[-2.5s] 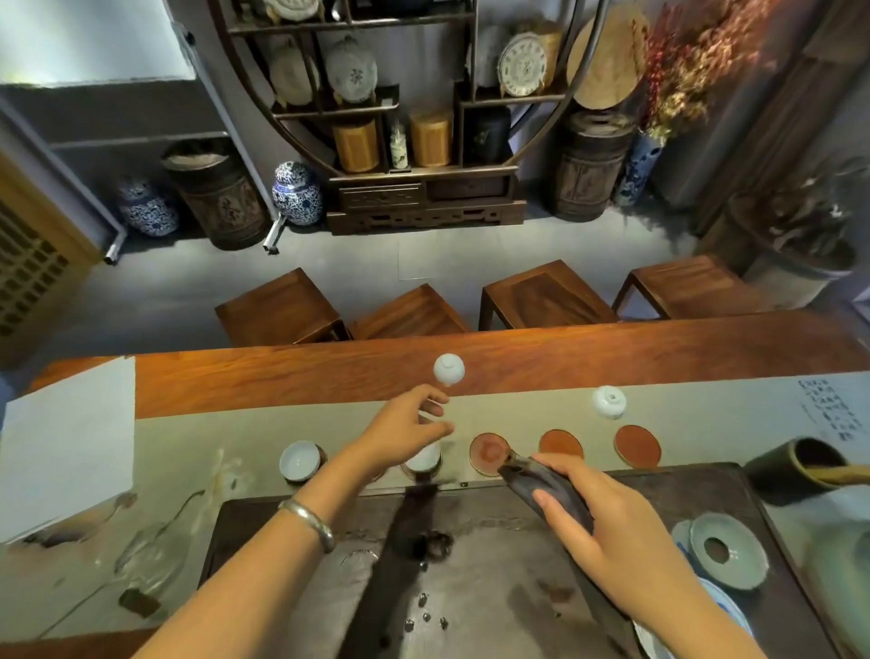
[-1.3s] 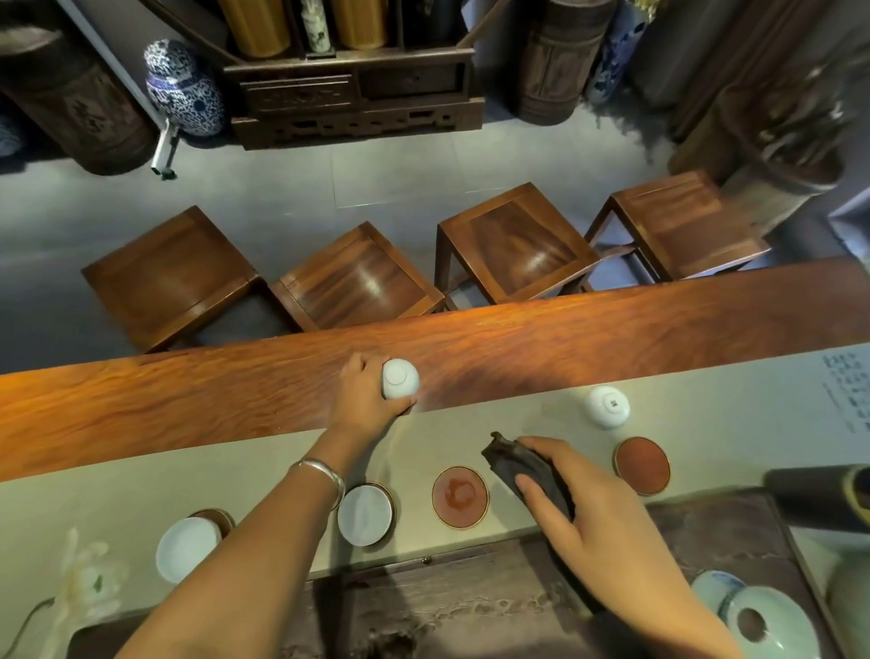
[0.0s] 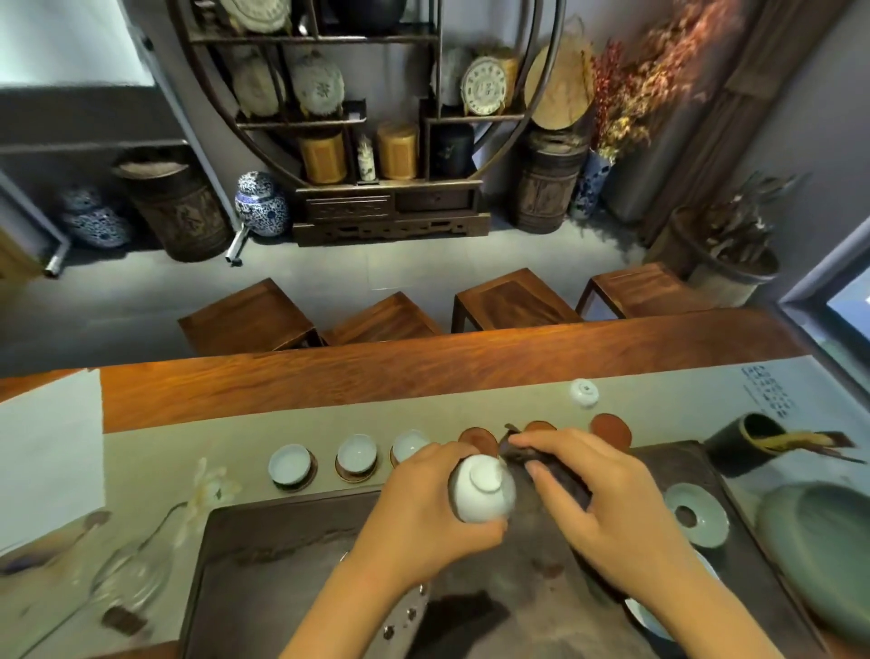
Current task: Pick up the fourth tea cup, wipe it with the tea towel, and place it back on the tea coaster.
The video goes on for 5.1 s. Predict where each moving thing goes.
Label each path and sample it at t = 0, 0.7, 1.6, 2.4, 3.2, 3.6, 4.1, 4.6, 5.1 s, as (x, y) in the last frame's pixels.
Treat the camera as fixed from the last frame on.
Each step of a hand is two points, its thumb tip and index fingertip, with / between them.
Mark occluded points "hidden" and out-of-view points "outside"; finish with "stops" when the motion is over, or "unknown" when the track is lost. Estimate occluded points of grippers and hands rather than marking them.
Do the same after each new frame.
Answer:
small white tea cup: (483, 488) (477, 577) (476, 600) (467, 597) (462, 596) (466, 581) (470, 578) (475, 602) (472, 631)
dark grey tea towel: (546, 469) (526, 571) (522, 616) (508, 606) (538, 601) (532, 594) (577, 575) (536, 623) (535, 650)
left hand: (507, 526)/(500, 467) (512, 623)/(497, 544) (524, 650)/(501, 572) (502, 639)/(479, 579) (503, 645)/(480, 572) (507, 630)/(481, 546) (503, 637)/(477, 542) (513, 655)/(495, 579) outside/(500, 604)
right hand: (530, 466)/(510, 441) (506, 582)/(484, 524) outside/(474, 588) (478, 631)/(464, 585) (494, 599)/(477, 568) (506, 596)/(486, 571) (538, 568)/(523, 560) (492, 649)/(493, 609) outside/(489, 631)

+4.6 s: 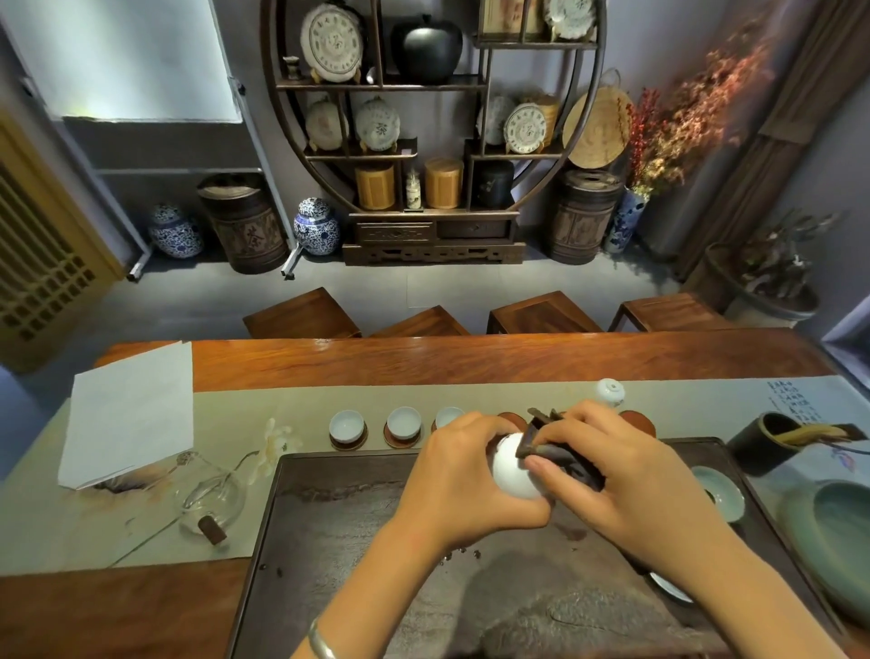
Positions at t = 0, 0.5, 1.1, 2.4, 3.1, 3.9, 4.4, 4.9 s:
small white tea cup: (518, 466) (515, 483) (518, 490) (538, 475) (494, 438) (542, 489) (540, 500) (518, 479)
dark grey tea towel: (564, 457) (563, 472) (592, 516) (606, 448) (589, 491) (582, 447) (589, 465) (613, 477)
left hand: (545, 501)/(533, 452) (548, 516)/(537, 468) (554, 529)/(548, 482) (559, 511)/(552, 441) (524, 462)/(508, 405) (570, 521)/(558, 461) (572, 536)/(542, 477) (552, 518)/(540, 450)
right hand: (533, 469)/(533, 454) (541, 482)/(531, 461) (566, 530)/(549, 509) (575, 444)/(558, 424) (550, 482)/(540, 467) (554, 445)/(535, 435) (561, 465)/(537, 452) (584, 475)/(565, 455)

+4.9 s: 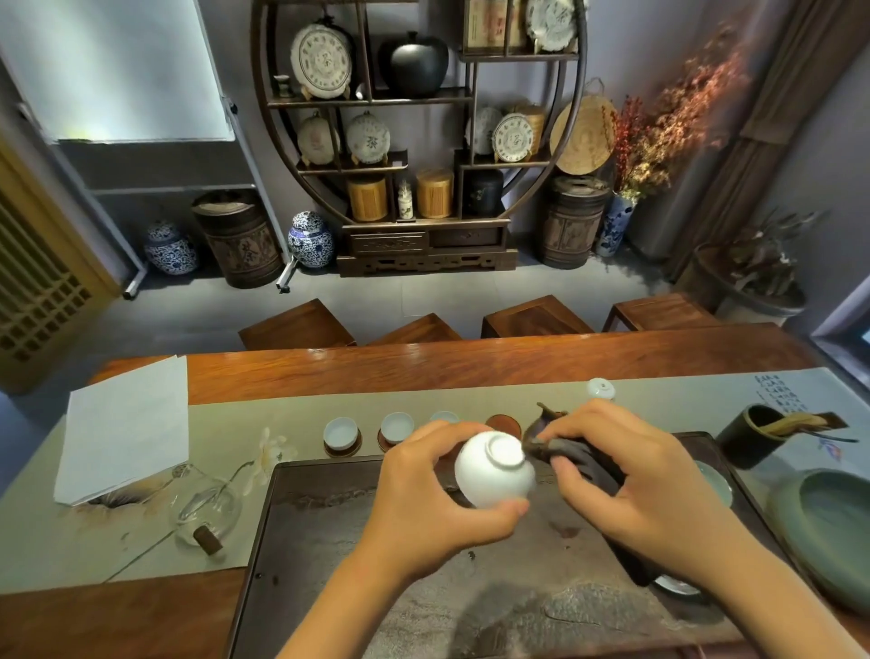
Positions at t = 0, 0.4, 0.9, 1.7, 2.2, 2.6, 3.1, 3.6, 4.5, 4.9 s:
small white tea cup: (495, 469) (511, 487) (475, 440) (495, 459) (480, 462) (491, 500) (497, 492) (554, 484) (531, 432) (511, 412)
dark grey tea towel: (585, 463) (557, 445) (560, 450) (550, 437) (588, 489) (569, 500) (595, 534) (628, 486) (685, 420) (648, 390)
left hand: (528, 505)/(515, 441) (537, 523)/(530, 453) (507, 463)/(486, 413) (526, 486)/(516, 431) (509, 492)/(490, 434) (509, 532)/(500, 460) (515, 520)/(504, 461) (585, 515)/(554, 454) (558, 447)/(523, 413) (531, 427)/(505, 402)
right hand: (557, 463)/(539, 444) (533, 452)/(511, 434) (531, 447)/(514, 425) (529, 443)/(511, 419) (555, 489)/(537, 466) (536, 491)/(525, 471) (561, 522)/(549, 502) (596, 483)/(583, 461) (656, 424)/(647, 406) (627, 396)/(615, 379)

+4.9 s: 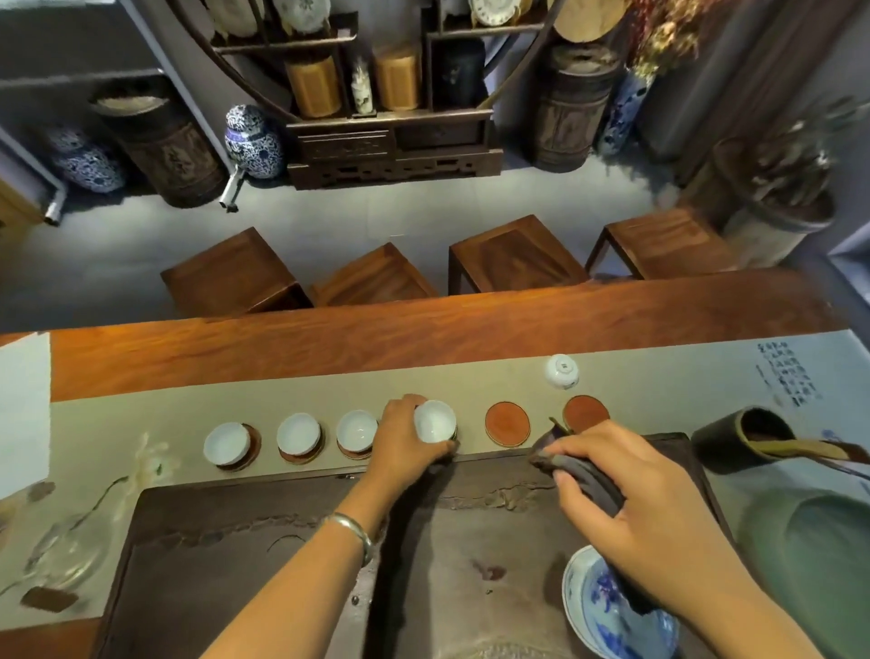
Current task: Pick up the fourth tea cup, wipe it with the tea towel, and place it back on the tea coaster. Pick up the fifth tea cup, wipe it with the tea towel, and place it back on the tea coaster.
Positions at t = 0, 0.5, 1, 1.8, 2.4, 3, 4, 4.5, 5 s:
small white tea cup: (561, 370) (561, 370) (561, 370) (561, 370) (560, 370) (562, 373) (512, 607) (490, 654) outside
dark grey tea towel: (589, 480) (575, 457) (578, 450) (643, 417) (654, 416) (654, 416) (577, 610) (546, 633) (545, 643)
left hand: (456, 444)/(429, 406) (452, 442)/(429, 405) (465, 421)/(424, 378) (572, 394)/(548, 346) (575, 390)/(551, 350) (574, 392)/(554, 353) outside/(520, 559) outside/(506, 598) outside/(497, 611)
right hand: (557, 481)/(541, 457) (552, 462)/(538, 442) (554, 455)/(540, 433) (624, 413)/(615, 398) (639, 413)/(627, 399) (633, 411)/(625, 394) (551, 618)/(531, 577) outside/(511, 649) outside

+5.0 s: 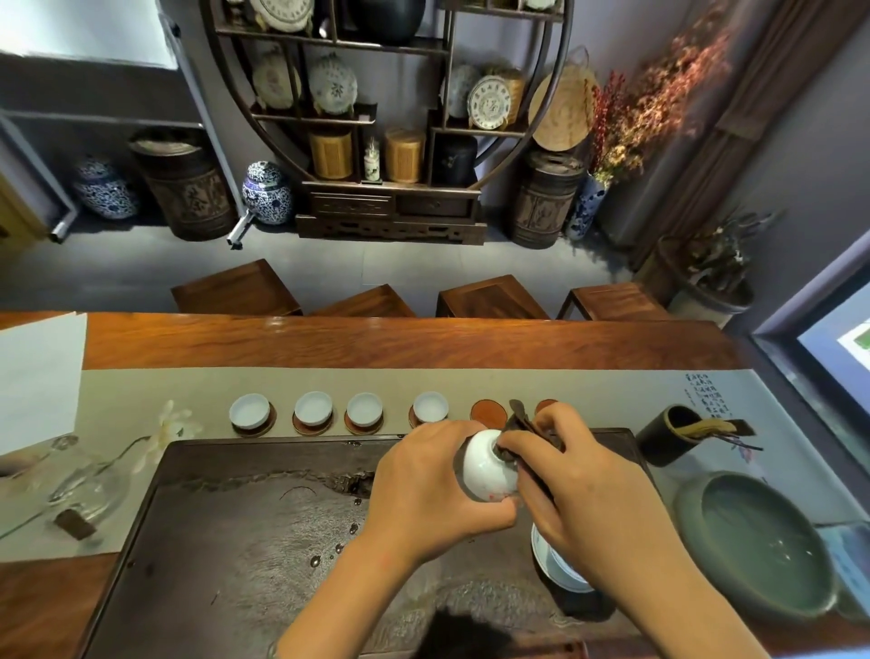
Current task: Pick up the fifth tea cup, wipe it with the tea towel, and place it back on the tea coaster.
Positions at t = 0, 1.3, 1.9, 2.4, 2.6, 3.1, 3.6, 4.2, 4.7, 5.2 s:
small white tea cup: (491, 465) (480, 453) (470, 472) (457, 463) (455, 473) (469, 457) (426, 433) (470, 449) (489, 461) (467, 458)
dark grey tea towel: (530, 442) (508, 429) (515, 458) (482, 442) (512, 464) (478, 402) (470, 454) (521, 495) (537, 500) (543, 523)
left hand: (513, 500)/(501, 434) (505, 485)/(487, 429) (496, 503)/(474, 446) (486, 489)/(471, 439) (484, 505)/(467, 447) (495, 488)/(477, 426) (459, 465)/(443, 408) (504, 480)/(482, 418) (517, 498)/(514, 432) (501, 490)/(481, 428)
right hand: (523, 488)/(509, 457) (503, 443)/(487, 427) (511, 464)/(490, 452) (480, 474)/(460, 449) (496, 467)/(472, 460) (496, 409)/(453, 389) (480, 459)/(440, 423) (523, 432)/(486, 396) (531, 423)/(492, 404) (524, 453)/(490, 432)

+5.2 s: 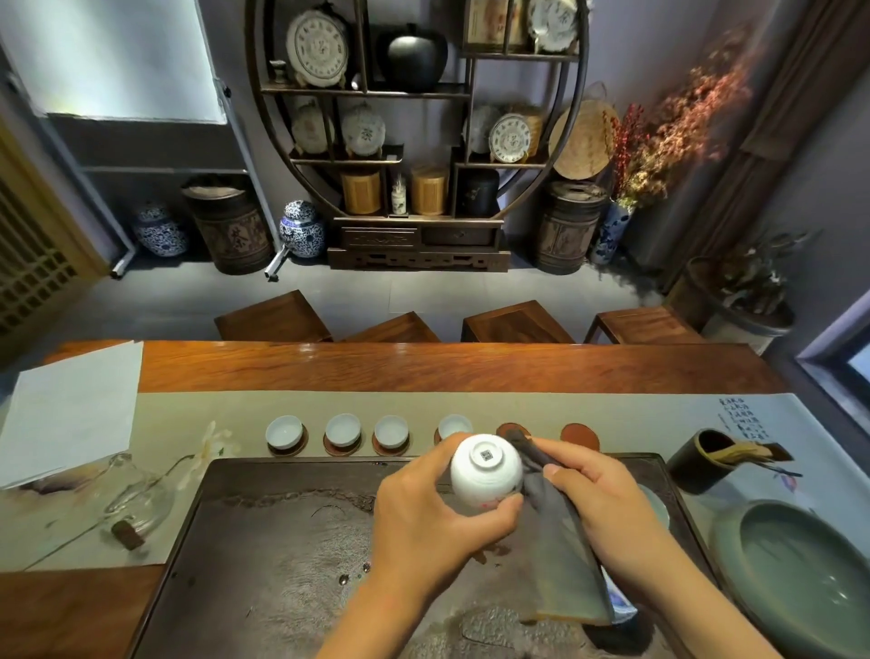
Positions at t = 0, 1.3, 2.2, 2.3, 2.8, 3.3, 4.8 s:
small white tea cup: (485, 470) (468, 485) (480, 493) (490, 497) (499, 509) (481, 471) (446, 446)
dark grey tea towel: (560, 537) (494, 479) (569, 485) (538, 482) (553, 508) (568, 510) (539, 503)
left hand: (518, 502)/(498, 442) (498, 518)/(476, 476) (502, 525)/(467, 495) (514, 529)/(473, 501) (528, 545)/(512, 503) (510, 505)/(498, 451) (478, 485)/(465, 426)
right hand: (542, 469)/(508, 446) (483, 493)/(472, 481) (545, 492)/(532, 473) (522, 486)/(504, 464) (549, 523)/(529, 495) (532, 507)/(520, 491) (513, 496)/(492, 475)

